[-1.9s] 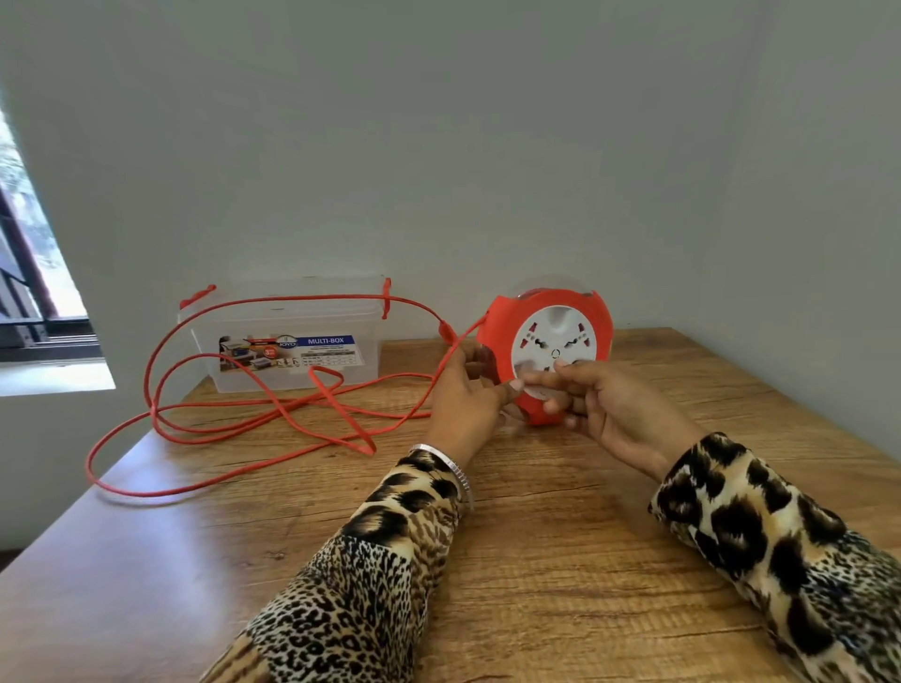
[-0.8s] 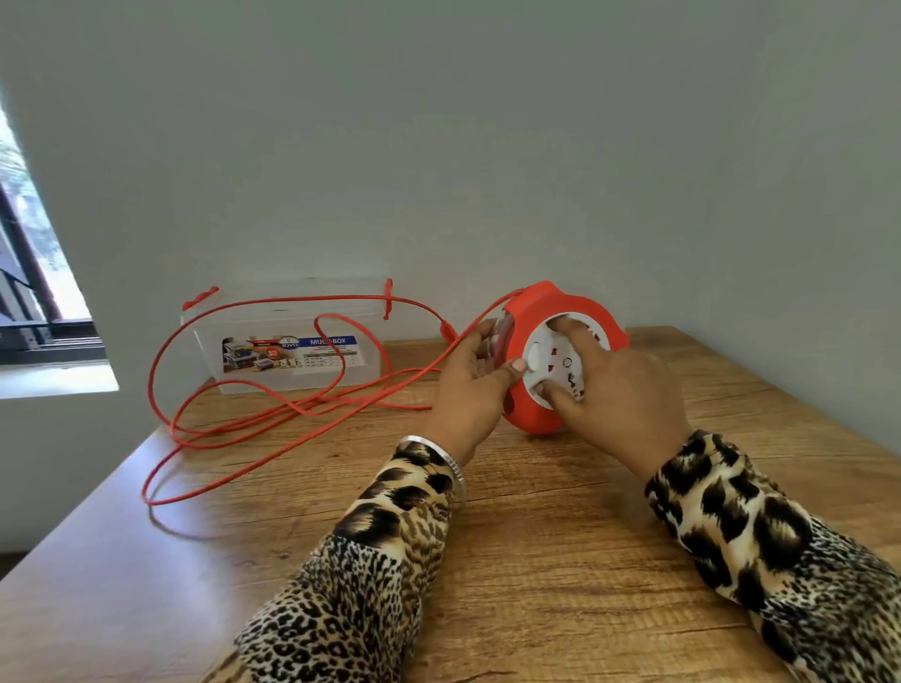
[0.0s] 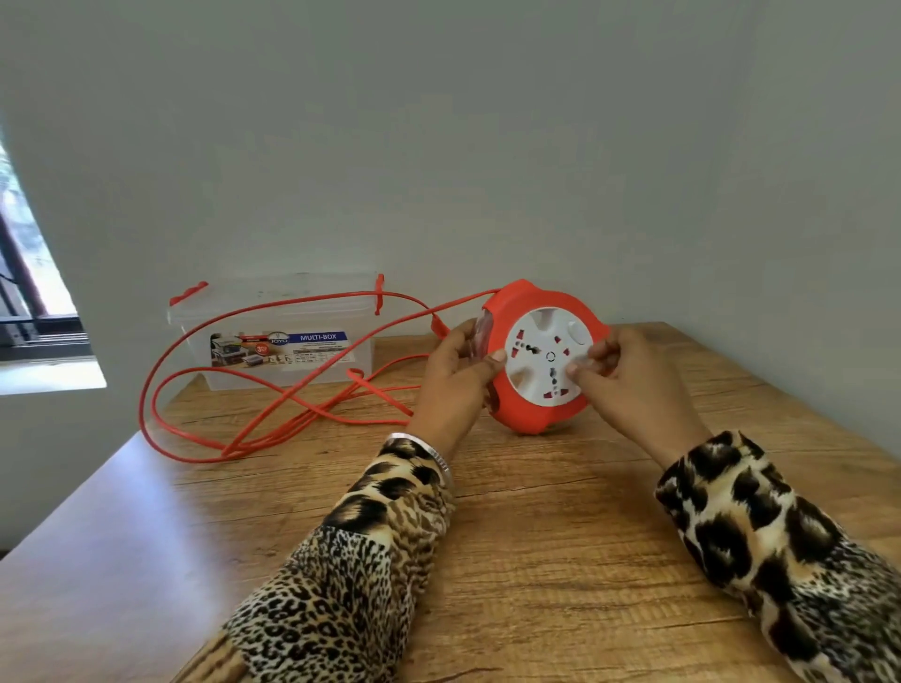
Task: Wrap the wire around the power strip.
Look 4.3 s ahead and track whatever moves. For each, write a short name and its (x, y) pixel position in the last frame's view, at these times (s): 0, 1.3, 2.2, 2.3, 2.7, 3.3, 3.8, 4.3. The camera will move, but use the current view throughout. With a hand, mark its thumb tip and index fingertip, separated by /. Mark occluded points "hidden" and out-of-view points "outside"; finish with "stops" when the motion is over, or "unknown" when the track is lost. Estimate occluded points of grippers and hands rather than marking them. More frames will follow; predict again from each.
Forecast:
red and white power strip reel with cord: (545, 356) (571, 349) (528, 358) (536, 357) (557, 356) (570, 351) (573, 344) (524, 350)
left hand: (502, 352)/(494, 319) (555, 391)/(522, 360) (486, 346)/(475, 314) (491, 346)/(478, 309) (510, 358)/(497, 317) (548, 390)/(514, 355) (535, 374)/(512, 337) (475, 338)/(466, 296)
right hand: (574, 363)/(583, 355) (569, 338)/(584, 338) (562, 390)/(514, 344) (558, 392)/(509, 335) (536, 375)/(541, 309) (573, 341)/(591, 329) (570, 362)/(561, 364) (550, 401)/(490, 351)

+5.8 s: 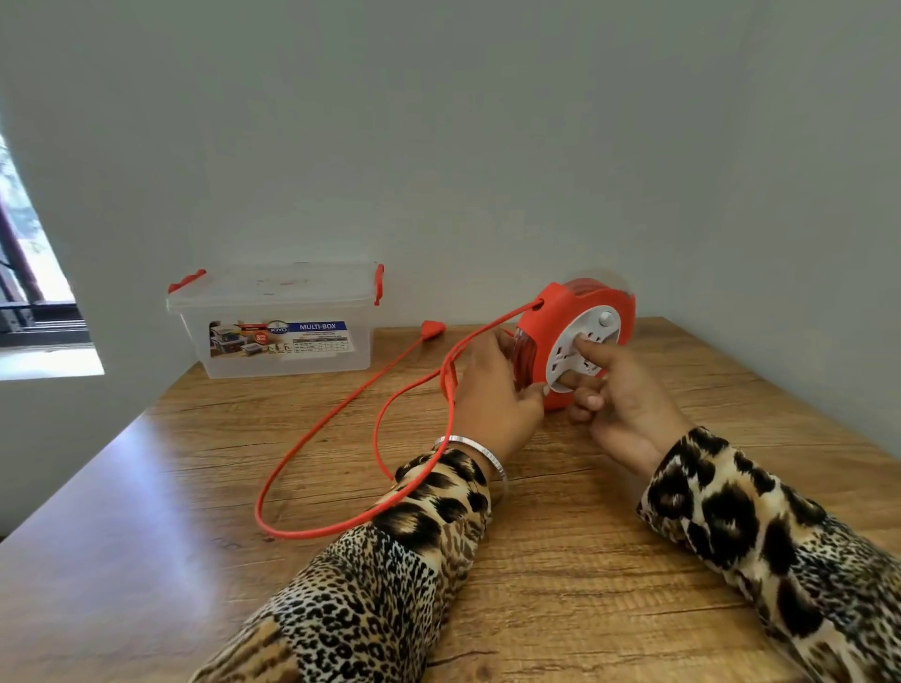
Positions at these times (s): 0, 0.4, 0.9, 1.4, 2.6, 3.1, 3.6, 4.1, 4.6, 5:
red and white power strip reel with cord: (576, 339) (551, 347) (511, 358) (520, 351) (585, 334) (595, 331) (582, 331) (573, 332) (514, 346) (506, 358)
left hand: (545, 384)/(516, 343) (499, 342)/(481, 314) (468, 310)/(465, 284) (495, 321)/(481, 281) (576, 369)/(552, 322) (446, 326)/(478, 354) (361, 342)/(381, 345) (568, 395)/(542, 377) (470, 313)/(469, 318) (470, 307)/(475, 297)
right hand: (574, 344)/(574, 344) (562, 355)/(555, 356) (537, 387)/(494, 358) (520, 377)/(489, 319) (590, 327)/(586, 346) (579, 327)/(619, 310) (568, 343)/(598, 298) (559, 336)/(596, 310) (555, 360)/(543, 337) (541, 406)/(486, 372)

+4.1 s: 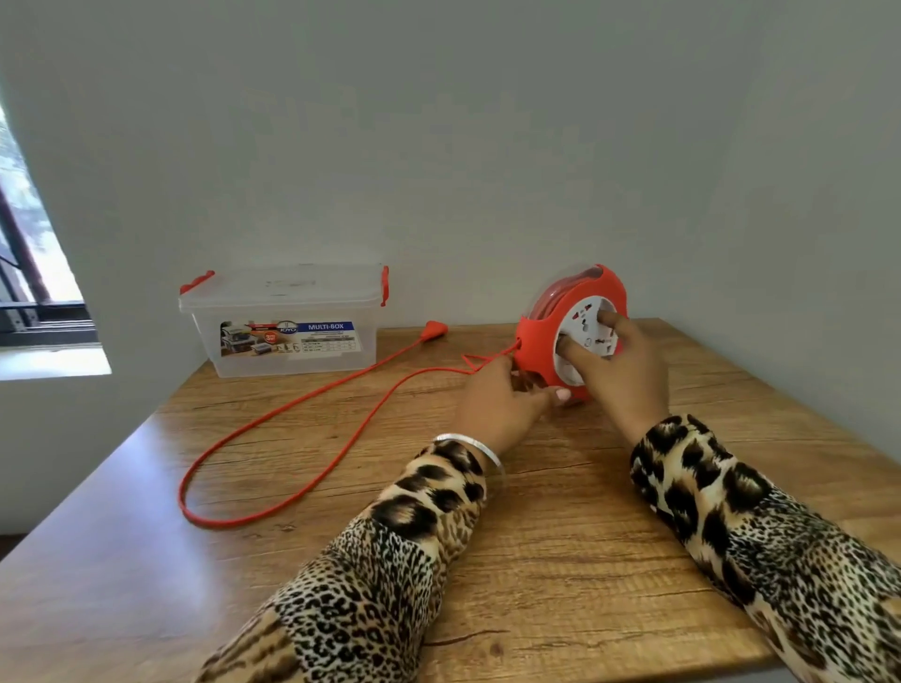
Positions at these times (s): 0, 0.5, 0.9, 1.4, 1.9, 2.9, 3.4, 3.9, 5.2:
red and white power strip reel with cord: (574, 332) (518, 346) (510, 357) (546, 340) (576, 343) (564, 341) (566, 342) (551, 337) (550, 338)
left hand: (570, 392)/(544, 375) (476, 313)/(474, 318) (477, 308)/(480, 299) (515, 324)/(509, 298) (558, 352)/(528, 315) (522, 402)/(524, 374) (542, 378)/(486, 313) (522, 360)/(502, 336) (523, 353)/(506, 324)
right hand: (561, 336)/(596, 311) (557, 359)/(546, 337) (544, 403)/(491, 370) (544, 366)/(541, 314) (565, 344)/(583, 325) (548, 347)/(581, 308) (558, 335)/(578, 335) (568, 344)/(560, 352) (529, 361)/(550, 313)

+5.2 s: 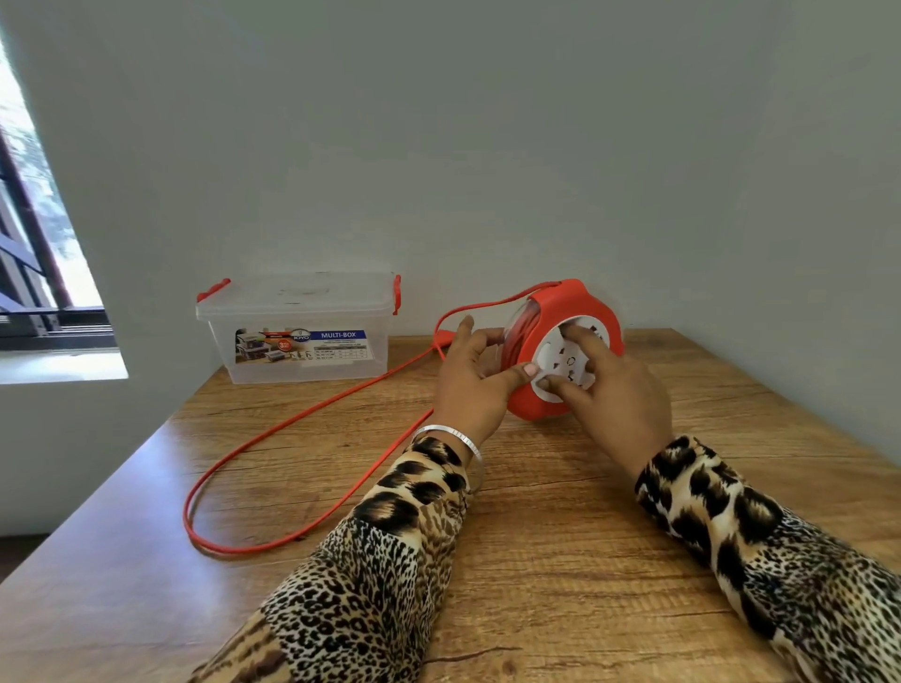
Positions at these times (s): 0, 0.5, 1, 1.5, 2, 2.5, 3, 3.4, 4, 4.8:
red and white power strip reel with cord: (563, 349) (584, 349) (526, 356) (537, 359) (576, 352) (575, 351) (524, 374) (535, 369) (564, 350) (577, 350)
left hand: (535, 365)/(518, 334) (563, 382)/(543, 355) (492, 348)/(492, 330) (513, 345)/(502, 318) (564, 373)/(538, 342) (551, 368)/(527, 344) (479, 344)/(487, 331) (504, 337)/(501, 317) (538, 349)/(518, 314) (555, 364)/(533, 319)
right hand: (541, 372)/(563, 324) (587, 340)/(572, 356) (559, 387)/(534, 359) (552, 396)/(524, 346) (554, 362)/(589, 326) (573, 350)/(573, 357) (558, 407)/(505, 394) (569, 425)/(514, 384) (556, 385)/(551, 333) (592, 345)/(577, 359)

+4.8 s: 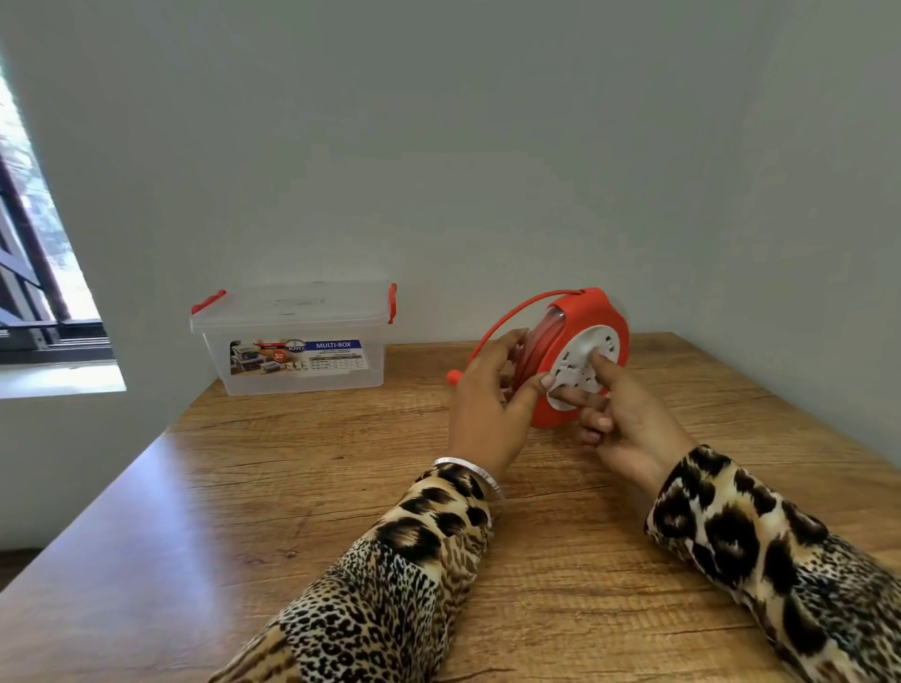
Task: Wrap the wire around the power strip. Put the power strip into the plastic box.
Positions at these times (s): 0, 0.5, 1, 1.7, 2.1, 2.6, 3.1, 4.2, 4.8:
red and white power strip reel with cord: (573, 358) (539, 364) (570, 366) (589, 363) (556, 361) (522, 378) (554, 372) (547, 395) (556, 386)
left hand: (550, 372)/(527, 327) (509, 396)/(489, 364) (541, 408)/(522, 355) (561, 403)/(540, 360) (525, 382)/(502, 350) (486, 369)/(489, 348) (516, 374)/(512, 338) (524, 385)/(504, 406) (331, 270)/(330, 263)
right hand: (588, 352)/(573, 366) (548, 400)/(531, 350) (561, 388)/(556, 330) (600, 347)/(583, 362) (557, 374)/(554, 380) (546, 412)/(502, 373) (562, 400)/(533, 349) (561, 393)/(519, 370) (360, 291)/(350, 281)

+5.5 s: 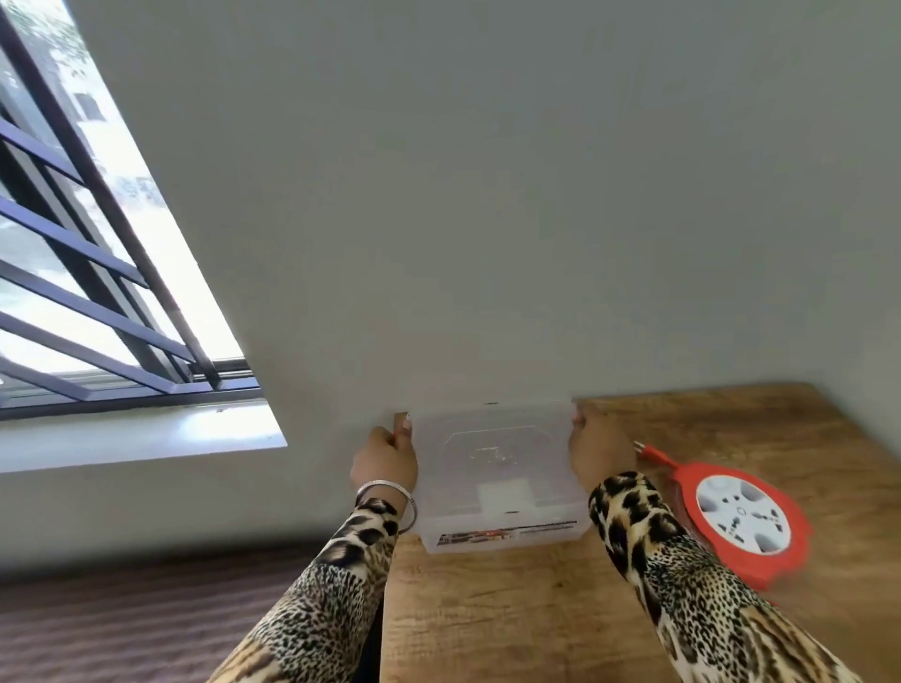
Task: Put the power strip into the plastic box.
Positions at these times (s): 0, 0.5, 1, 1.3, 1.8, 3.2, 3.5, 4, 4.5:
red and white power strip reel with cord: (741, 518) (741, 518) (741, 518) (741, 518) (741, 518) (762, 509) (738, 439) (534, 477) (506, 514)
clear plastic box with red latches: (500, 504) (507, 536) (500, 538) (502, 535) (514, 525) (514, 525) (514, 525) (503, 531) (494, 537)
clear plastic lid: (496, 462) (507, 494) (501, 495) (507, 485) (667, 332) (859, 495) stops
left hand: (401, 425)/(396, 454) (378, 473)/(388, 480) (398, 478)/(400, 490) (377, 458)/(393, 466) (516, 377)/(519, 374) (729, 492)/(707, 490) (589, 399)/(571, 394) (399, 465)/(389, 471) (385, 489)/(383, 472)
right hand: (585, 423)/(581, 418) (605, 445)/(609, 429) (549, 425)/(542, 421) (568, 402)/(555, 392) (802, 361)/(789, 332) (783, 482)/(786, 481) (773, 415)/(779, 402) (524, 443)/(525, 405) (498, 481)/(501, 445)

